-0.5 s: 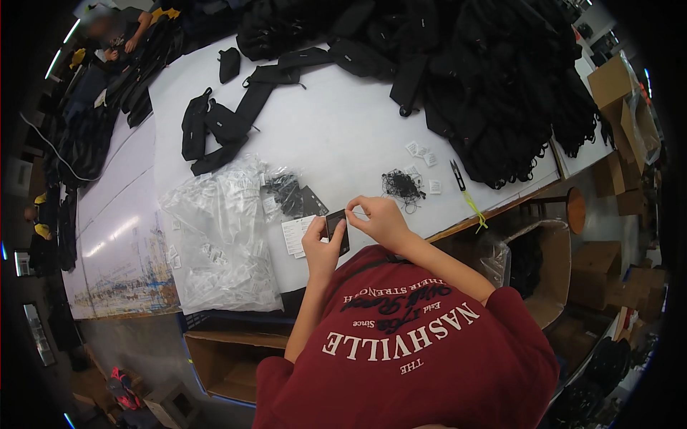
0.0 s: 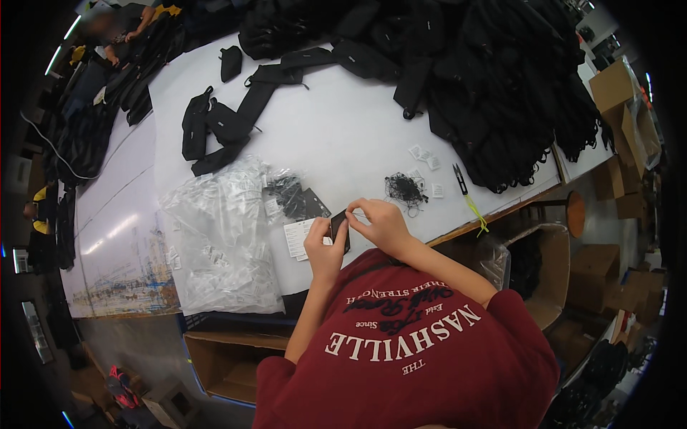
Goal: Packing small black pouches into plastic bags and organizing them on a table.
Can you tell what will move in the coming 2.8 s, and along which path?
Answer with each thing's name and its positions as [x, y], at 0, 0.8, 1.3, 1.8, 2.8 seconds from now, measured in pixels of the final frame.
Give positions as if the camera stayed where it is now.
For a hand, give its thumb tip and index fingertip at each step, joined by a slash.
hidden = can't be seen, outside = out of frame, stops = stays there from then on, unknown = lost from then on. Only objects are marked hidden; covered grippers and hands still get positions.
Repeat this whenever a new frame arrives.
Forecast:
black and white hang tags with string: [339, 231] [349, 205] [364, 182] [349, 185] [347, 185]
small black zip pouch: [364, 60] [364, 60] [364, 60] [355, 58] [311, 55]
left hand: [345, 223]/[338, 227] [333, 183]/[336, 186] [368, 81]/[363, 88] [356, 73]/[359, 73] [321, 70]/[319, 53]
right hand: [349, 215]/[355, 210] [353, 203]/[357, 206] [370, 162]/[369, 163] [359, 174]/[362, 178] [360, 172]/[362, 177]

